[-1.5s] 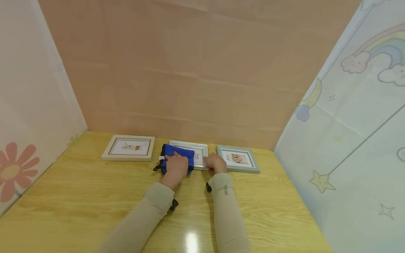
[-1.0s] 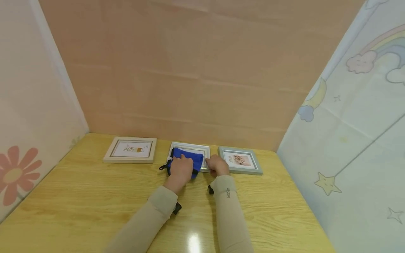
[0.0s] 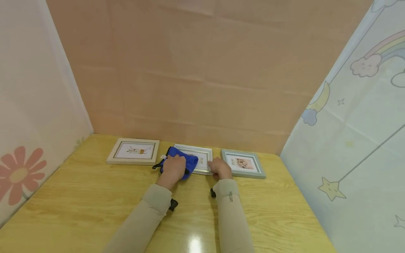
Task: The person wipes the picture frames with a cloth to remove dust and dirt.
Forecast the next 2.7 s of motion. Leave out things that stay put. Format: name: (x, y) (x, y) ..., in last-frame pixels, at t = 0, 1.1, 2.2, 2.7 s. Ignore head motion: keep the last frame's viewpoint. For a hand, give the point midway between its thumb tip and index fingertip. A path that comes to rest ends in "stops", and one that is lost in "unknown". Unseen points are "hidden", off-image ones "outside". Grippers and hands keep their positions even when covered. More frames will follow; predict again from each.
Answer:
blue cleaning cloth with black trim: (181, 162) (190, 168) (186, 168) (197, 170)
left hand: (184, 166) (188, 172) (185, 173) (195, 176)

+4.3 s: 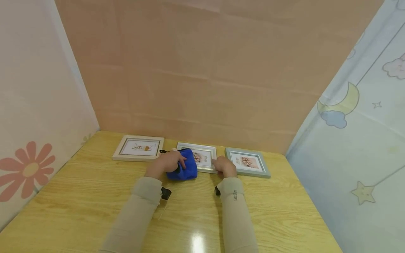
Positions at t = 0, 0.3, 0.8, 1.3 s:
blue cleaning cloth with black trim: (183, 164) (199, 167) (188, 165) (186, 151)
left hand: (181, 168) (197, 172) (187, 167) (188, 153)

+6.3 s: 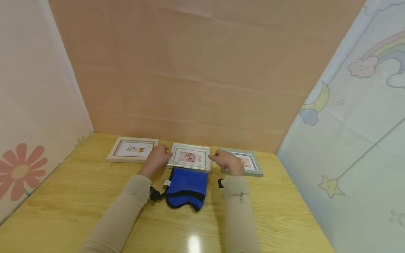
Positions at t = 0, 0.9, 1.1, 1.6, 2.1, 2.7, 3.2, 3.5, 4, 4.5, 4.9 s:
blue cleaning cloth with black trim: (187, 188) (186, 188) (187, 186) (200, 147) (206, 161) (209, 152) (203, 159) (205, 154) (204, 158) (203, 161) (205, 156)
left hand: (172, 152) (171, 157) (171, 158) (173, 160) (170, 162) stops
right hand: (214, 160) (186, 196) (188, 194) (204, 146) (210, 160) (208, 155) (206, 155) (205, 152) (206, 156) (207, 159) (206, 155)

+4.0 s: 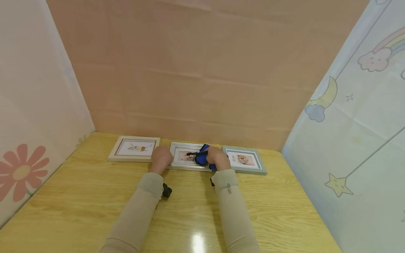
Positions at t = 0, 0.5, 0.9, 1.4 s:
right hand: (209, 155) (209, 158) (209, 153) (199, 156)

